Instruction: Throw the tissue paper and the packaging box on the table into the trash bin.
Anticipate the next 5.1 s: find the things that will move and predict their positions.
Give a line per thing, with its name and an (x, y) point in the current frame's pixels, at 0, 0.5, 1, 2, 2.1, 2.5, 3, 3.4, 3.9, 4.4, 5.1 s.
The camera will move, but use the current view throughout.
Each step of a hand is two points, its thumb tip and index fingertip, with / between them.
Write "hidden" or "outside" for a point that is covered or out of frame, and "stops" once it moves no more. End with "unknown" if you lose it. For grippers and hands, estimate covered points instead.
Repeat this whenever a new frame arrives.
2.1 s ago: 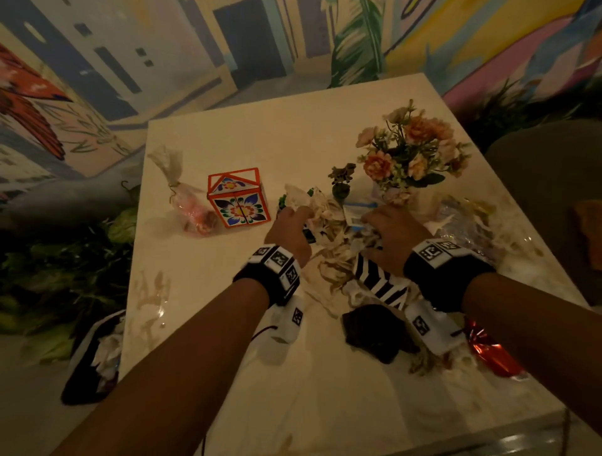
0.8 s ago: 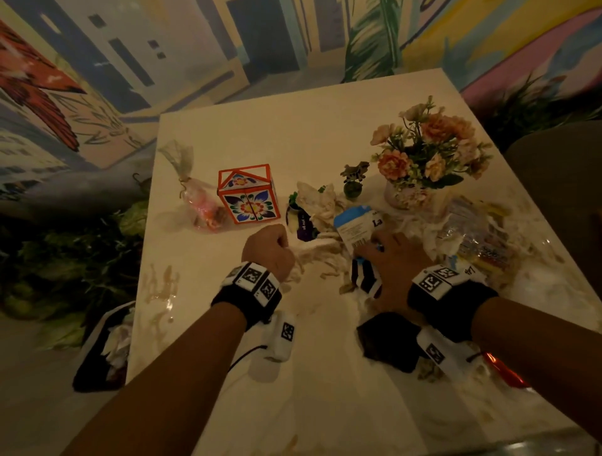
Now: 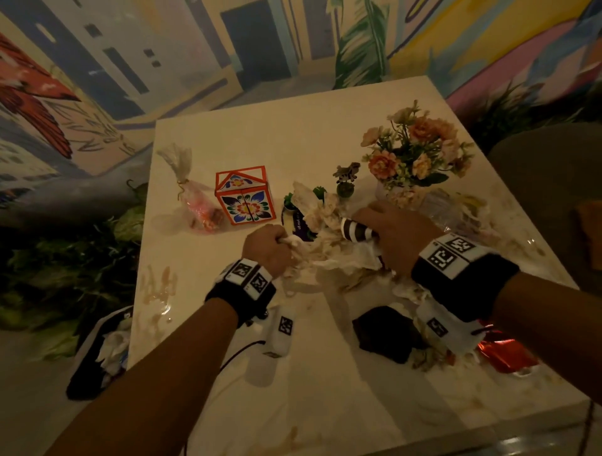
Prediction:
crumpled white tissue with a long tail: (303, 252) (259, 214) (186, 170) (46, 217) (31, 228) (4, 272) (44, 316) (110, 328) (132, 332) (125, 331) (62, 339)
black-and-white striped box with tissue: (357, 231) (341, 205) (338, 202) (180, 158) (147, 165) (36, 229) (86, 297) (124, 320) (147, 328) (150, 327) (78, 333)
left hand: (280, 243)/(285, 243) (233, 204)/(243, 206) (146, 154)/(170, 150) (11, 193)/(44, 202) outside/(15, 211) outside (28, 309)/(13, 316) (92, 325)/(99, 321) (133, 349)/(123, 330) (131, 351)/(121, 331) (44, 341)/(53, 337)
right hand: (376, 242)/(350, 216) (361, 202)/(352, 193) (354, 196)/(354, 187) (174, 151)/(171, 132) (138, 161)/(137, 143) (18, 229)/(31, 213) (87, 296)/(96, 286) (133, 320)/(136, 318) (150, 326)/(159, 326) (146, 321)/(164, 318) (60, 365)/(66, 361)

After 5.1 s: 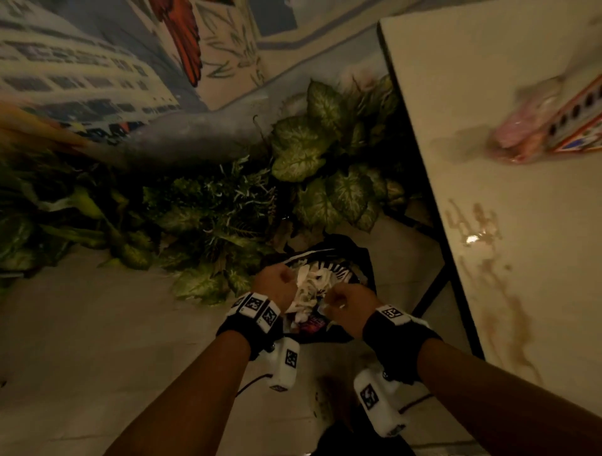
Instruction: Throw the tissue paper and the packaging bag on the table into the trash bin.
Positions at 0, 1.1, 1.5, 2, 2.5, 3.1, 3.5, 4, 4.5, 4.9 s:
long folded white tissue: hidden outside outside outside outside outside outside outside outside (549, 90)
left hand: (291, 281)/(292, 276) outside outside outside outside outside outside outside outside outside/(571, 53)
right hand: (326, 308)/(325, 304) outside outside outside outside outside outside outside outside outside

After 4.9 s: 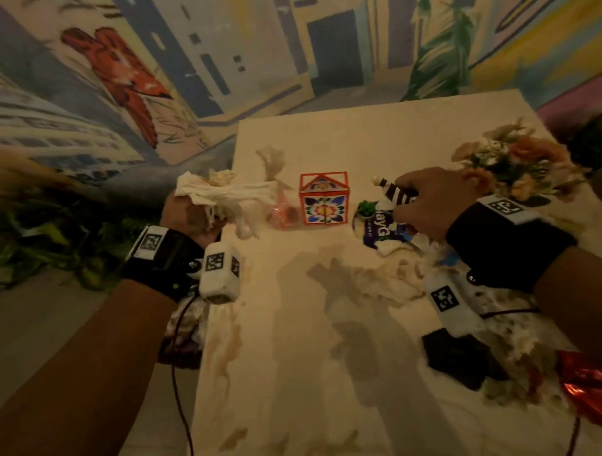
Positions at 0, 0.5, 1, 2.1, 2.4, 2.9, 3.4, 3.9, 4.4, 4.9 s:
long folded white tissue: (221, 192) (124, 255) (137, 290) (200, 315) (192, 309) (185, 312) (185, 312) hidden hidden hidden
black-and-white striped wrapper with tissue: (395, 193) (194, 231) (162, 282) (221, 319) (211, 316) stops
left hand: (232, 202)/(217, 174) (114, 256)/(111, 258) (128, 282)/(115, 285) (195, 324)/(191, 316) (189, 322)/(188, 309) (146, 310)/(150, 301) (146, 293)/(151, 285) (243, 281)/(250, 276) (339, 282)/(337, 251) (402, 304)/(390, 237)
right hand: (391, 209)/(398, 205) (185, 244)/(191, 241) (151, 292)/(151, 289) (209, 317)/(216, 321) (200, 315)/(209, 314) (166, 306)/(174, 302) (184, 332)/(190, 327) (369, 320)/(375, 315) (454, 300)/(463, 287) (466, 327)/(464, 263)

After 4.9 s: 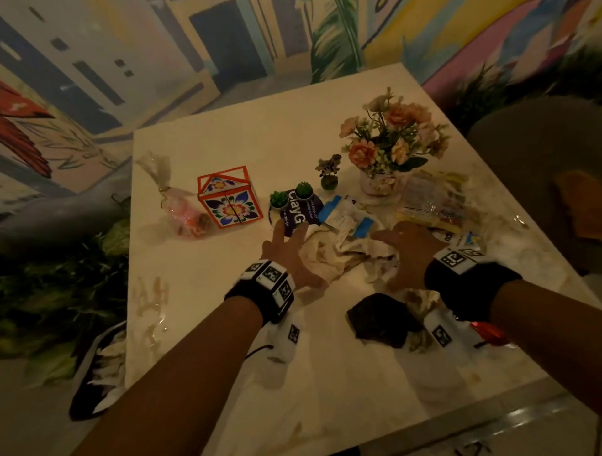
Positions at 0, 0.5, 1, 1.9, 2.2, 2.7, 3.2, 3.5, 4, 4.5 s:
twisted stained tissue strip: (325, 259) (326, 254) (318, 245) (306, 244) (267, 236) (182, 251) (24, 309) outside (71, 347) (141, 344)
crumpled white and brown tissue wad: (381, 259) (388, 258) (383, 242) (367, 210) (367, 212) (293, 201) (56, 271) outside (59, 330) (135, 348)
left hand: (324, 285)/(303, 223) (324, 267)/(314, 256) (300, 265)/(301, 259) (280, 241)/(294, 241) (250, 232)/(267, 228) (157, 248)/(166, 243) (11, 302)/(8, 308) outside (51, 349)/(48, 357) (140, 345)/(133, 343)
right hand: (378, 293)/(370, 233) (405, 280)/(388, 252) (396, 244)/(385, 232) (381, 196)/(366, 191) (377, 203)/(363, 200) (309, 184)/(289, 180) (76, 252)/(39, 254) (21, 308)/outside (78, 332)/(60, 328) (133, 345)/(137, 346)

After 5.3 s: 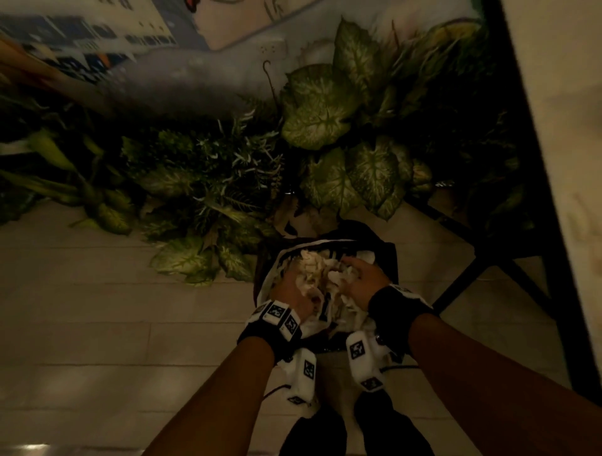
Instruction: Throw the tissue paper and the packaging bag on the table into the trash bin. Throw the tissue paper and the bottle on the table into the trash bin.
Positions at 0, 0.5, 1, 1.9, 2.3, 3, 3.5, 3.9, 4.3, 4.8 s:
left hand: (317, 289)/(298, 270) (334, 281)/(344, 266) outside outside outside outside outside outside outside outside
right hand: (343, 285)/(344, 259) (392, 348)/(378, 323) outside outside outside outside outside outside outside outside

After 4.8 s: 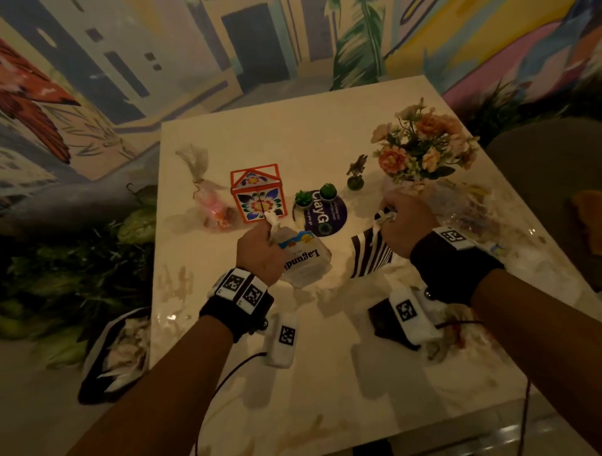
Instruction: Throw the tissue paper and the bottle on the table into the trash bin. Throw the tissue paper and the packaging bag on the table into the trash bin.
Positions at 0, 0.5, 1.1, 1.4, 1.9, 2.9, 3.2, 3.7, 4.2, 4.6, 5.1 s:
white and blue Lagundi packet: (301, 255) (186, 278) (47, 352) (17, 363) (75, 367) (151, 358) (135, 362) (106, 368) (106, 368) hidden hidden
black-and-white striped bag: (371, 250) (326, 260) (190, 268) (96, 314) (93, 345) (169, 341) (156, 339) (154, 336) (154, 336) (154, 336) hidden
left hand: (285, 242)/(286, 237) (159, 266)/(169, 252) outside/(7, 334) outside (53, 358)/(65, 348) (141, 345)/(142, 340) (133, 348)/(134, 334) (70, 353)/(72, 349) (15, 425)/(9, 428) (60, 414)/(58, 415) (292, 305)/(285, 270)
right hand: (388, 224)/(381, 217) (339, 233)/(331, 222) (185, 231)/(177, 230) (87, 274)/(76, 276) (102, 327)/(84, 329) (166, 332)/(178, 326) (146, 324)/(168, 315) (103, 347)/(111, 344) outside outside (453, 347)/(460, 326)

